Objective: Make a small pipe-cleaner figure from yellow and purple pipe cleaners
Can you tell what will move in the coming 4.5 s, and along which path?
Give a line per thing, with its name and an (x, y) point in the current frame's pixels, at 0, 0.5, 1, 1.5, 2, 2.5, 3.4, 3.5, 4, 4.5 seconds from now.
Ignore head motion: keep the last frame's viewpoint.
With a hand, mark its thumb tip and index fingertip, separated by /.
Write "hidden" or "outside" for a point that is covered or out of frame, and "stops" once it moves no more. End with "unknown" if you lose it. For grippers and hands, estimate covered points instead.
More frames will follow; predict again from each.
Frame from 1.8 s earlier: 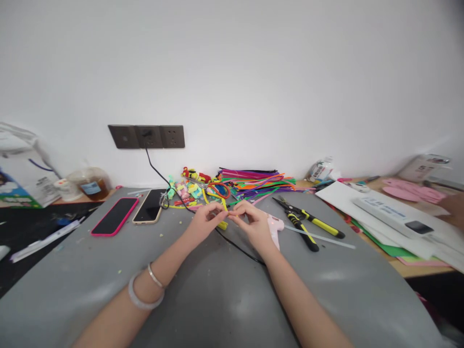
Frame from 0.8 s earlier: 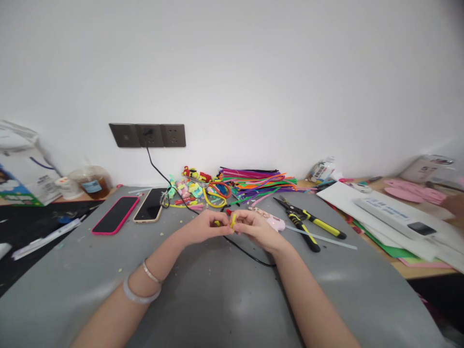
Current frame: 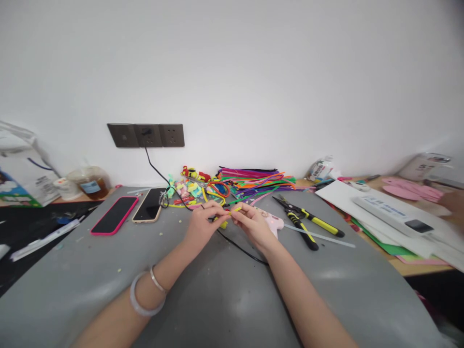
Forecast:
yellow coiled pipe-cleaner body: (223, 224) (223, 224) (223, 224) (223, 224) (220, 224) (223, 211) stops
left hand: (230, 215)/(230, 218) (227, 212)/(227, 216) (225, 210)/(226, 213) (221, 222)/(223, 212) (220, 227)/(218, 222) (225, 215)/(223, 209) (227, 213)/(223, 207) (226, 211)/(223, 207) (227, 212)/(225, 207) (227, 213)/(224, 200)
right hand: (231, 212)/(233, 216) (233, 209)/(234, 213) (234, 209)/(234, 216) (241, 203)/(243, 206) (236, 205)/(236, 207) (237, 206)/(237, 206) (233, 213)/(232, 217) (233, 213)/(232, 217) (230, 214)/(231, 216) (230, 213)/(230, 211)

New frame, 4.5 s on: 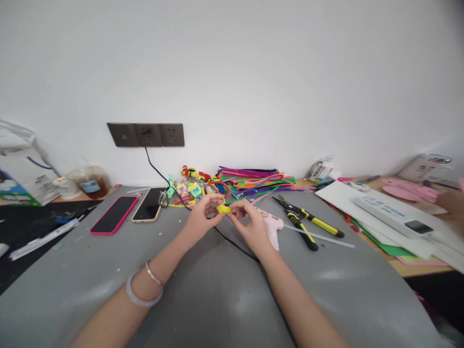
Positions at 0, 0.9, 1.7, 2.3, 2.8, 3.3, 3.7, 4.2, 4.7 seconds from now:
short yellow pipe-cleaner piece: (228, 211) hidden hidden (230, 210) (233, 228) stops
pink hot glue gun: (273, 223) (273, 223) (273, 223) (273, 223) (273, 223) (269, 224) (272, 225) (271, 216) (263, 226)
left hand: (227, 213)/(224, 200) (226, 213)/(224, 203) (227, 215)/(224, 209) (221, 211)/(213, 205) (225, 214)/(224, 205) (227, 216)/(223, 210) (226, 213)/(221, 209) (228, 215)/(221, 210) (229, 217)/(224, 212)
right hand: (230, 213)/(230, 211) (230, 214)/(229, 212) (229, 216)/(231, 217) (237, 216)/(235, 216) (257, 222)/(257, 228) (262, 230)/(275, 244) (268, 239)/(279, 248) (269, 230)/(271, 246) (259, 236)/(249, 242)

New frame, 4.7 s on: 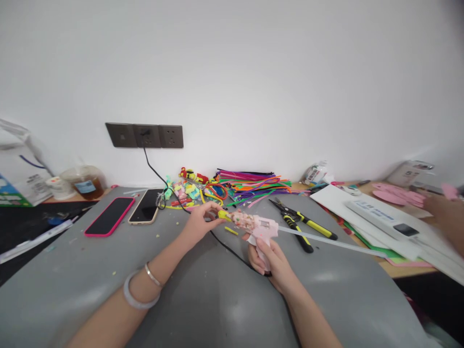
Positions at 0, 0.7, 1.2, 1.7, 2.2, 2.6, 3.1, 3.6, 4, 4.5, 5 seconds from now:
short yellow pipe-cleaner piece: (231, 230) (231, 230) (231, 230) (231, 230) (231, 230) (231, 230) (231, 230) (231, 230) (231, 223) (231, 215) (234, 219)
pink hot glue gun: (261, 228) (260, 228) (260, 227) (261, 227) (264, 225) (269, 226) (274, 227) (275, 231) stops

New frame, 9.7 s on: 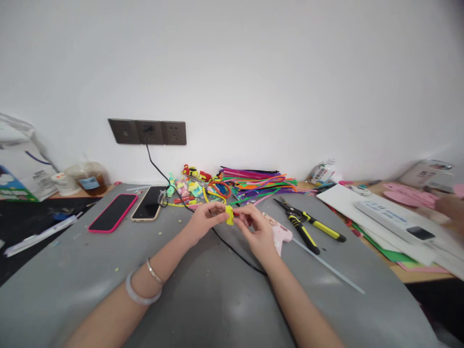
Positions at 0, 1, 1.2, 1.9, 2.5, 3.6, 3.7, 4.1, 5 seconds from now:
right hand: (235, 218)/(232, 213) (236, 217)/(232, 214) (236, 217)/(231, 214) (236, 217)/(231, 214) (246, 213)/(240, 215) (234, 220)/(230, 211) (234, 220)/(229, 210) stops

